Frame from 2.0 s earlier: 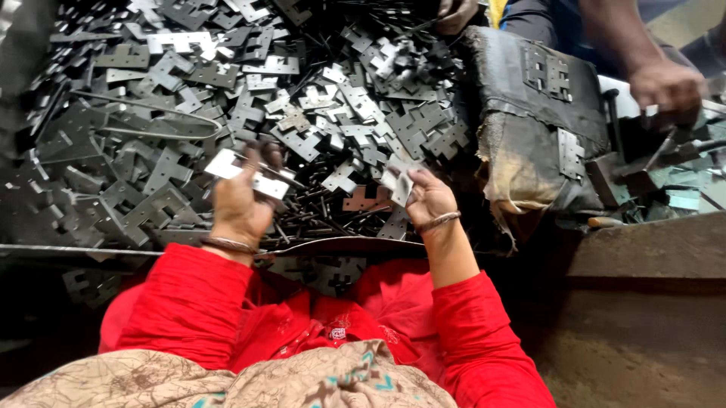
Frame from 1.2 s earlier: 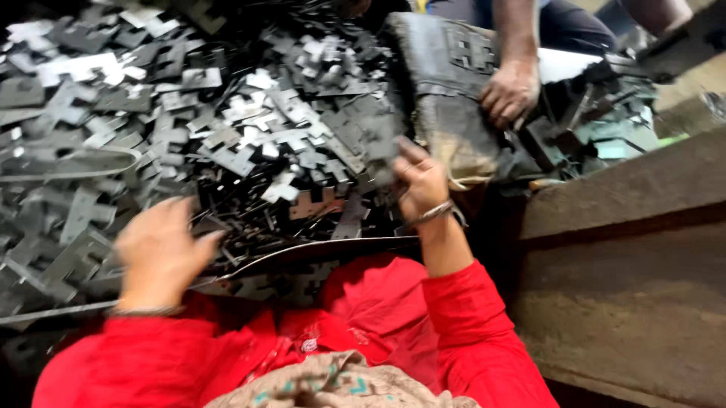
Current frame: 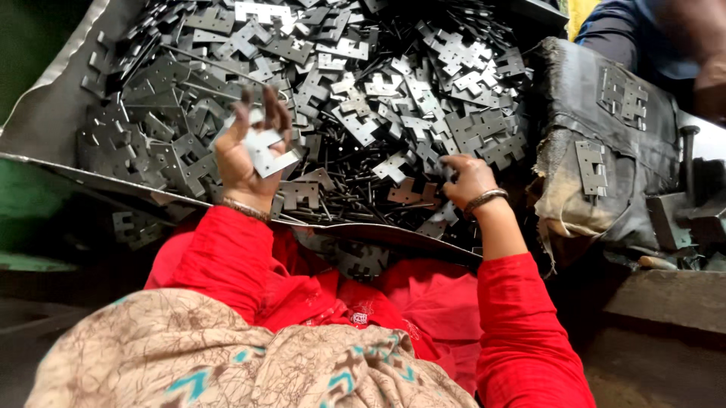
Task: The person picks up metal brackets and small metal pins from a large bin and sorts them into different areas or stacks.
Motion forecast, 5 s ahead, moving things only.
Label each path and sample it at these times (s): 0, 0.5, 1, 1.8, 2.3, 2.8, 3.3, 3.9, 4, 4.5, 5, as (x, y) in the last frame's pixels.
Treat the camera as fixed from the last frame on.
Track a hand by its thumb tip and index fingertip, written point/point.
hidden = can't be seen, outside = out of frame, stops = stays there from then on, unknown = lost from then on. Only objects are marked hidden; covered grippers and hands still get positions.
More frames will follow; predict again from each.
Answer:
steel hinge leaf: (268, 152) (327, 179) (323, 175) (663, 147) (641, 161) (617, 175) stops
steel hinge leaf: (449, 170) (471, 172) (455, 186) (658, 148) (647, 168) (617, 175) stops
steel hinge leaf: hidden hidden hidden hidden hidden (330, 155) (333, 159) (288, 148) (284, 165) (376, 211) (552, 172)
steel hinge leaf: hidden hidden hidden hidden hidden hidden (435, 128) (438, 193) (432, 189) (376, 213) (552, 172)
left hand: (254, 101)/(266, 93) (340, 188)/(342, 188) (332, 151)/(334, 140) (317, 171)/(310, 147) (303, 144)/(302, 138) (304, 148)/(308, 131) (341, 172)/(335, 158) (318, 149)/(321, 142) (288, 138)/(296, 137) (352, 177)/(382, 182) (299, 201)/(291, 176)
right hand: (449, 186)/(442, 160) (497, 169)/(497, 156) (454, 190)/(457, 157) (640, 173)/(671, 152) (637, 167)/(646, 154) (405, 176)/(410, 151) (445, 150)/(444, 144) (458, 179)/(460, 161) (458, 184)/(455, 168) (386, 251)/(389, 236) (558, 200)/(559, 180)

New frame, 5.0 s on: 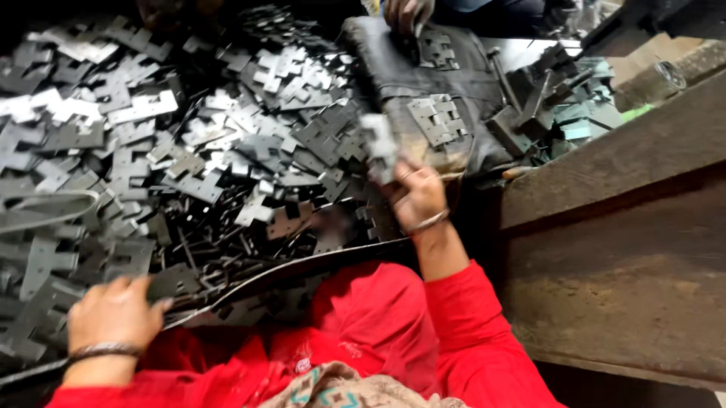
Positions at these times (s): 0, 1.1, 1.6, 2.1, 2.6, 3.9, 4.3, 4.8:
steel hinge leaf: (379, 147) (448, 124) hidden hidden hidden hidden hidden hidden
steel hinge leaf: (379, 147) (448, 124) hidden hidden hidden hidden hidden hidden
steel hinge leaf: hidden (168, 260) (209, 277) (97, 320) (222, 238) (424, 124) stops
steel hinge leaf: hidden hidden (298, 224) (312, 206) (222, 238) (424, 124) stops
steel hinge leaf: hidden hidden hidden hidden hidden (194, 254) (51, 264) (202, 263)
steel hinge leaf: hidden hidden hidden hidden hidden hidden (303, 205) (316, 218)
left hand: (170, 302)/(146, 283) (195, 255)/(191, 233) (222, 265)/(218, 266) (135, 258)/(136, 245) (237, 254)/(236, 231) (180, 244)/(186, 242) (109, 274)/(45, 222) (186, 263)/(201, 245)
right hand: (398, 166)/(391, 149) (297, 205)/(294, 187) (304, 220)/(304, 213) (320, 182)/(316, 169) (274, 252)/(247, 224) (298, 197)/(294, 180) (311, 197)/(297, 191) (358, 186)/(335, 202)

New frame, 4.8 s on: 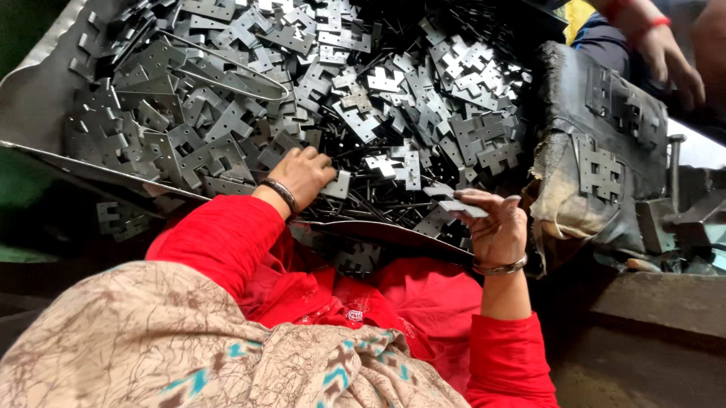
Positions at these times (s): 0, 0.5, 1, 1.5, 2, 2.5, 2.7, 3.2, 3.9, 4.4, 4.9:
steel hinge leaf: (334, 184) (308, 151) (343, 205) (346, 207) (392, 174) (617, 185) (590, 176) hidden hidden hidden hidden
steel hinge leaf: (457, 202) (428, 202) (418, 206) (384, 208) (392, 174) (617, 185) (590, 176) hidden hidden hidden hidden
steel hinge leaf: hidden hidden hidden hidden hidden hidden hidden (295, 180) (363, 201) (348, 192) (405, 194)
steel hinge leaf: hidden hidden hidden hidden hidden hidden hidden hidden (443, 205) (436, 200) (405, 194)
metal hinge pin: hidden (339, 167) (355, 226) (361, 215) hidden hidden hidden hidden hidden hidden hidden
left hand: (316, 177)/(333, 170) (330, 144)/(338, 141) (359, 191)/(373, 194) (349, 182)/(374, 190) (386, 202)/(385, 177) (294, 175)/(302, 144) (305, 172)/(308, 157) (302, 187)/(303, 168) (352, 205)/(359, 192) (362, 174)/(370, 169) (384, 223)/(379, 184)
right hand: (504, 197)/(473, 199) (430, 210)/(431, 194) (426, 215)/(419, 214) (400, 219)/(385, 212) (406, 196)/(408, 166) (587, 197)/(618, 162) (531, 170)/(547, 148) (420, 188)/(415, 170) (458, 208)/(466, 197) (439, 206)/(444, 181) (426, 204)/(421, 180)

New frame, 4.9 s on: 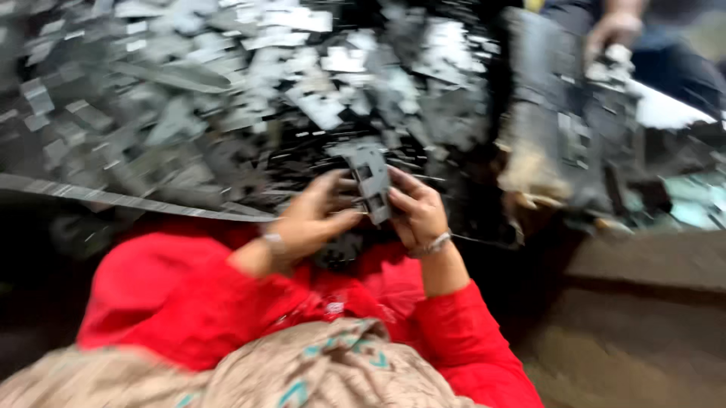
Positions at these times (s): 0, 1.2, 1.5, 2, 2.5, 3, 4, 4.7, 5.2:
steel hinge leaf: hidden (272, 108) (236, 116) (312, 171) (291, 170) (367, 174) (566, 146) stops
steel hinge leaf: hidden (443, 115) (437, 128) (455, 171) (415, 158) (367, 174) (564, 145) stops
steel hinge leaf: hidden hidden hidden hidden hidden hidden (332, 145) (240, 108) (314, 121)
steel hinge leaf: hidden hidden hidden hidden hidden hidden hidden (435, 146) (414, 164)
left hand: (350, 213)/(342, 173) (272, 138)/(248, 90) (269, 131)/(271, 104) (306, 183)/(306, 170) (293, 139)/(311, 142) (326, 195)/(332, 170) (327, 142)/(321, 135) (204, 47)/(233, 57) (305, 128)/(305, 120)
right hand: (393, 190)/(386, 165) (423, 140)/(449, 115) (436, 138)/(444, 123) (475, 154)/(468, 152) (409, 165)/(414, 138) (386, 183)/(383, 153) (437, 161)/(445, 139) (442, 166)/(443, 156) (443, 167)/(438, 151)

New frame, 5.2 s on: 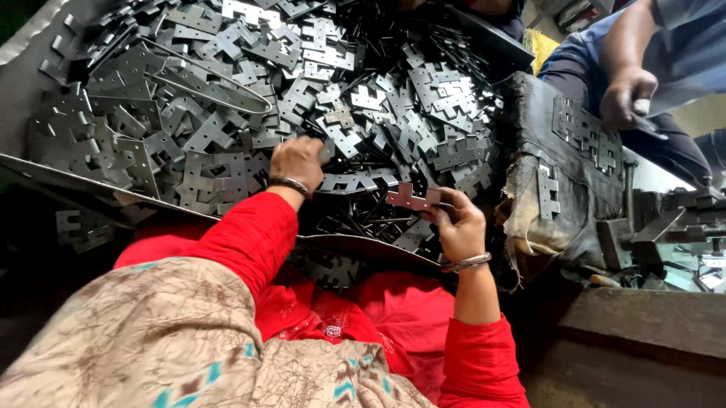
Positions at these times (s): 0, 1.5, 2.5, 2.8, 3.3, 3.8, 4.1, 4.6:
steel hinge leaf: (324, 152) (584, 199) hidden hidden hidden hidden hidden hidden
steel hinge leaf: (414, 199) (584, 199) hidden hidden hidden hidden hidden hidden
steel hinge leaf: hidden (350, 182) (316, 206) (323, 206) (342, 207) (315, 203) (368, 212) (595, 191)
steel hinge leaf: hidden hidden (415, 193) (410, 213) (401, 213) (427, 224) (368, 212) (595, 191)
left hand: (315, 157)/(316, 150) (344, 185)/(347, 179) (305, 210)/(312, 205) (309, 209)/(312, 205) (328, 203)/(327, 200) (342, 195)/(346, 192) (374, 192)/(394, 195) (363, 203)/(376, 184)
right hand: (440, 205)/(436, 190) (581, 217)/(602, 193) (438, 192)/(438, 189) (421, 217)/(427, 202) (406, 222)/(413, 207) (440, 215)/(443, 198) (387, 226)/(398, 189) (595, 202)/(618, 184)

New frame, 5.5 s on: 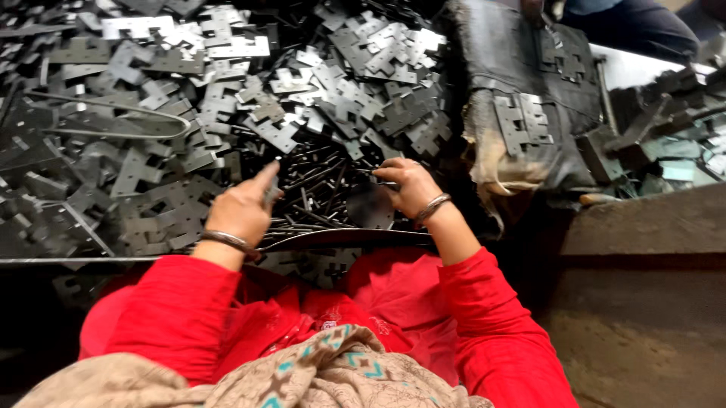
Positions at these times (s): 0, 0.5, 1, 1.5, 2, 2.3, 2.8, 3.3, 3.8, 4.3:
steel hinge leaf: (535, 119) (535, 119) (535, 119) (535, 119) (541, 117) (543, 108) (536, 118) (538, 115) (547, 116) (550, 101)
steel hinge leaf: (535, 119) (535, 119) (535, 119) (535, 119) (541, 117) (543, 108) (517, 121) (517, 118) (547, 116) (550, 101)
steel hinge leaf: (272, 187) (287, 199) (301, 196) (285, 199) (291, 219) (288, 218) (287, 220) (285, 222) (280, 216) (235, 177)
left hand: (271, 187)/(269, 164) (291, 206)/(279, 198) (289, 201)/(291, 190) (298, 199)/(288, 190) (294, 216)/(295, 204) (292, 215)/(293, 202) (292, 218)/(292, 203) (289, 218)/(288, 204) (286, 217)/(288, 201) (215, 155)/(230, 153)
right hand: (386, 181)/(382, 164) (372, 181)/(371, 169) (391, 178)/(385, 170) (567, 157)/(569, 148) (552, 139)/(554, 122) (551, 135)/(549, 116) (553, 119)/(559, 113) (535, 140)/(530, 125) (569, 127)/(555, 115) (409, 161)/(417, 130)

